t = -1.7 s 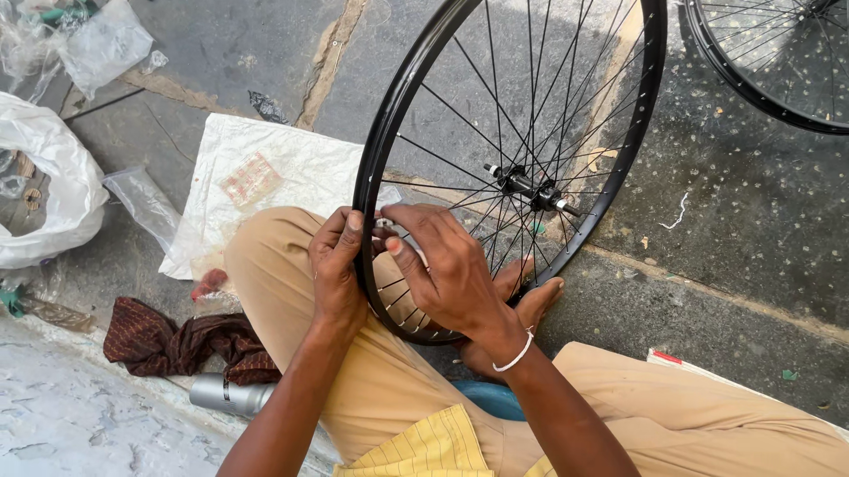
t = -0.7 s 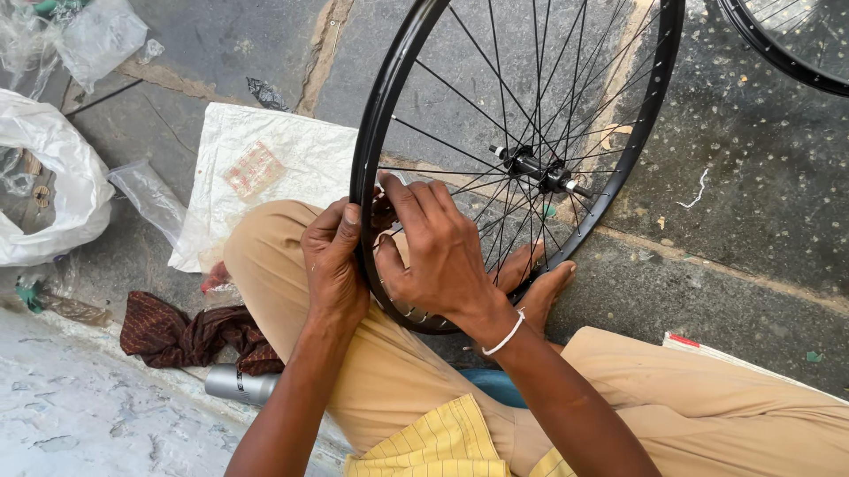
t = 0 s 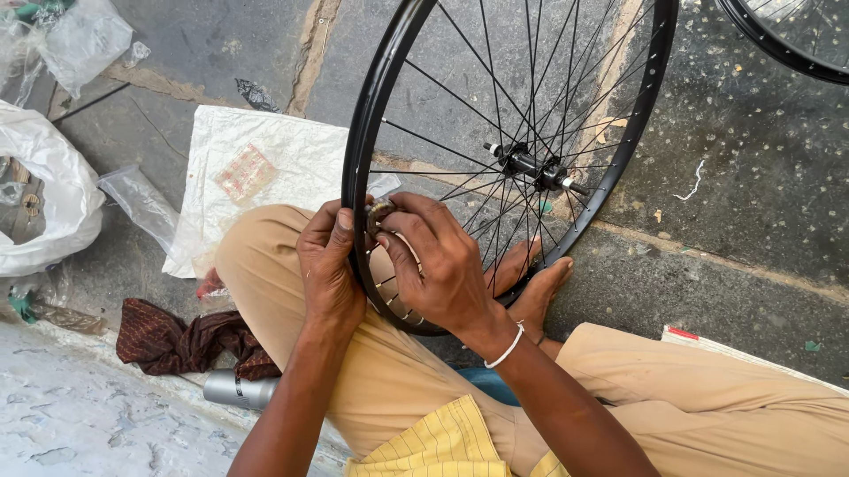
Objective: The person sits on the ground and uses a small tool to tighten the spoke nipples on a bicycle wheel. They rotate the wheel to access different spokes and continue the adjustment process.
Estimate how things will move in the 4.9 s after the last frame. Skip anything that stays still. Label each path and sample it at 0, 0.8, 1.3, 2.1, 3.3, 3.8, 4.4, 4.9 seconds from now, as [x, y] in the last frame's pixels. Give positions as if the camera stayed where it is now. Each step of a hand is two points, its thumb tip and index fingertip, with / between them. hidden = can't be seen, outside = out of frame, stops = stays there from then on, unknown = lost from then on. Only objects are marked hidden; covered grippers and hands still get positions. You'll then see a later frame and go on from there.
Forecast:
small round metal spoke wrench: [379, 213] [373, 216] [413, 212] [379, 217] [382, 225] [385, 224] [385, 231] [383, 214]
left hand: [342, 213]/[359, 205] [320, 197]/[347, 201] [348, 218]/[369, 234] [351, 222]/[367, 213] [356, 228]/[368, 212] [355, 227]/[366, 216] [353, 229]/[363, 225] [353, 228]/[357, 213]
right hand: [385, 236]/[392, 215] [377, 253]/[374, 203] [412, 235]/[423, 203] [386, 243]/[383, 197] [390, 230]/[385, 193] [387, 239]/[388, 197] [390, 254]/[383, 212] [391, 250]/[390, 192]

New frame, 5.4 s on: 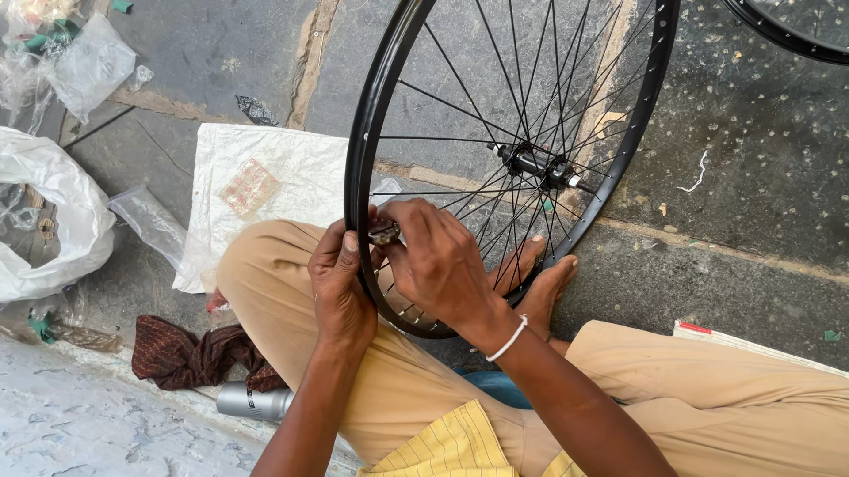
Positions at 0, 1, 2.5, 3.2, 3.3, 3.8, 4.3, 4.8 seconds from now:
black spoked bicycle wheel: [531, 163] [527, 164] [455, 160] [468, 156] [471, 153] [484, 149] [485, 152] [481, 159]
small round metal spoke wrench: [383, 232] [375, 223] [377, 227] [375, 224] [364, 216] stops
left hand: [349, 237]/[362, 219] [351, 233]/[360, 226] [336, 221]/[360, 221] [341, 217]/[365, 216] [342, 214]/[362, 208] [346, 212]/[365, 207] [346, 218]/[367, 211] [341, 220]/[353, 217]
right hand: [383, 239]/[381, 213] [384, 263]/[383, 217] [376, 235]/[365, 189] [367, 234]/[361, 190] [369, 249]/[362, 206] [377, 242]/[374, 204] [377, 244]/[377, 210] [370, 258]/[365, 211]

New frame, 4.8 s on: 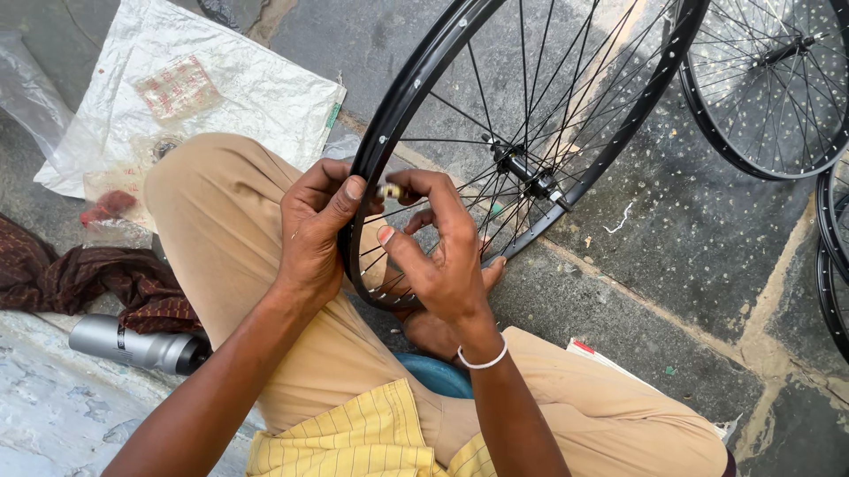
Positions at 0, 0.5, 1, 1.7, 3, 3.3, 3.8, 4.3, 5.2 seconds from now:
black spoked bicycle wheel: [520, 170] [524, 181] [529, 188] stops
small round metal spoke wrench: [389, 191] [427, 181] [384, 181] [378, 184] [388, 177] [382, 181] [386, 181] [374, 185] [381, 173]
left hand: [357, 183]/[364, 183] [363, 162]/[371, 193] [340, 172]/[350, 169] [342, 177]/[354, 164] [341, 172]/[352, 161] [344, 174]/[354, 167] stops
right hand: [384, 233]/[392, 183] [415, 204]/[441, 178] [391, 201]/[391, 159] [383, 201]/[397, 171] [390, 215]/[406, 167] [381, 189]/[400, 141] [386, 192]/[402, 141] [377, 192]/[392, 144] [373, 207]/[388, 184]

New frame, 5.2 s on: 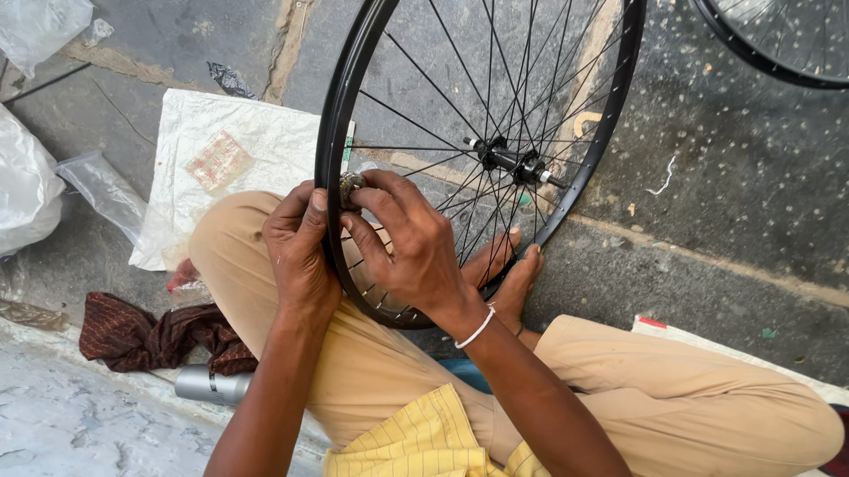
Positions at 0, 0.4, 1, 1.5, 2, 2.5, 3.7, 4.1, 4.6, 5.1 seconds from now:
black spoked bicycle wheel: [507, 159] [489, 186] [481, 137] [478, 140] [488, 139] [496, 138] [496, 138] [500, 135] [489, 141] [504, 141]
small round metal spoke wrench: [350, 188] [428, 199] [371, 203] [368, 204] [373, 198] [366, 198] [373, 200] [371, 196] stops
left hand: [320, 193]/[336, 189] [351, 184]/[372, 218] [344, 196]/[363, 202] [334, 195]/[357, 189] [336, 201]/[355, 189] [339, 201]/[362, 191] [333, 202]/[359, 192] [333, 202]/[364, 188] [316, 158]/[355, 177] [327, 196]/[341, 197]
right hand: [353, 221]/[358, 197] [416, 214]/[437, 185] [365, 217]/[363, 181] [374, 195]/[360, 165] [375, 198]/[372, 167] [373, 208]/[376, 184] [377, 207]/[376, 181] [371, 206]/[379, 183] [372, 209]/[381, 186] [376, 218]/[378, 174]

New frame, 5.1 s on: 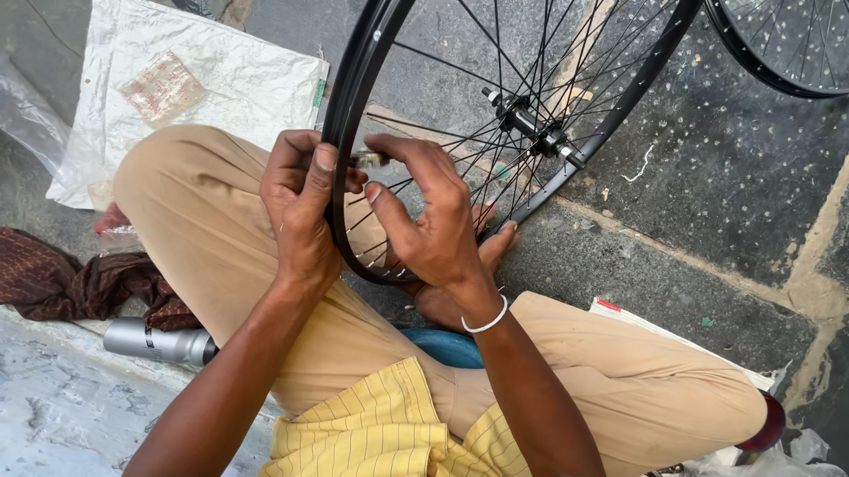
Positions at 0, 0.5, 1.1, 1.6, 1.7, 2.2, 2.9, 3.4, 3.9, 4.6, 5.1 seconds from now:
black spoked bicycle wheel: [527, 123] [540, 124] [541, 125] [547, 130] [544, 130] [543, 124] [540, 128] [523, 138] [528, 117] [519, 110] [534, 107]
small round metal spoke wrench: [369, 159] [371, 160] [368, 158] [381, 169] [383, 162] [375, 158] [373, 155] [389, 164] [393, 171] [382, 154] [380, 153]
left hand: [325, 155]/[334, 157] [331, 154]/[347, 150] [332, 154]/[352, 147] [347, 162]/[365, 148] [344, 161]/[355, 152] [339, 160]/[364, 151] [339, 152]/[362, 143] [331, 105]/[368, 143] [356, 149]/[371, 162] [357, 147]/[375, 148] [351, 144]/[372, 149]
right hand: [374, 187]/[383, 137] [370, 170]/[376, 121] [369, 178]/[376, 120] [376, 176]/[386, 132] [386, 196]/[396, 153] [376, 187]/[393, 150] [366, 178]/[389, 166] [380, 189]/[397, 169] [390, 199]/[388, 140] [386, 177]/[390, 152] [385, 158]/[386, 115]

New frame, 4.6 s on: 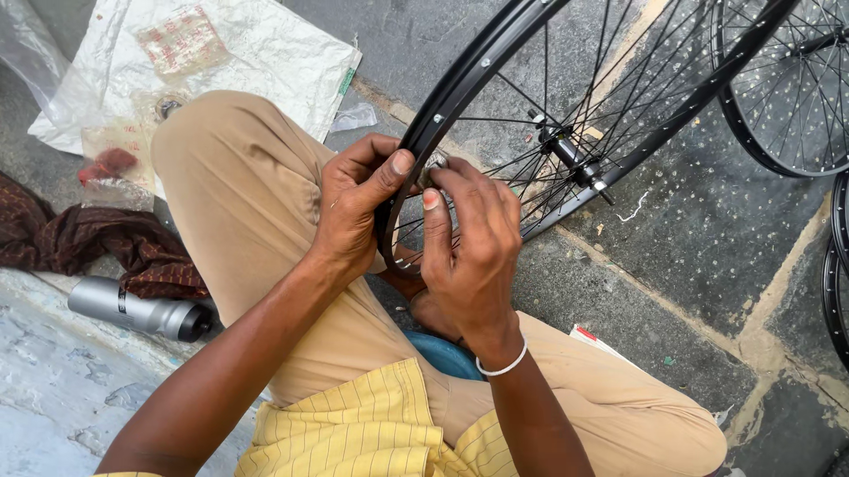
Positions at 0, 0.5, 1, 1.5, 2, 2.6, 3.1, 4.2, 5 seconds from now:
black spoked bicycle wheel: [566, 151] [580, 151] [589, 160] [588, 159] [590, 163] [584, 160] [572, 159] [583, 175] [575, 175]
small round metal spoke wrench: [432, 168] [425, 165] [432, 172] [433, 174] [436, 180] [435, 170] [427, 174] [421, 154] [413, 155]
left hand: [404, 155]/[416, 158] [400, 151]/[414, 159] [407, 159]/[420, 155] [406, 162]/[419, 154] [405, 162]/[421, 155] [400, 153]/[417, 152] [397, 113]/[411, 138] [382, 142]/[394, 142] [381, 140]/[393, 136]
right hand: [430, 191]/[441, 168] [428, 170]/[439, 130] [434, 179]/[449, 144] [430, 178]/[447, 141] [430, 178]/[454, 143] [422, 182]/[443, 169] [424, 194]/[432, 174] [417, 191]/[443, 133] [420, 163]/[435, 122]

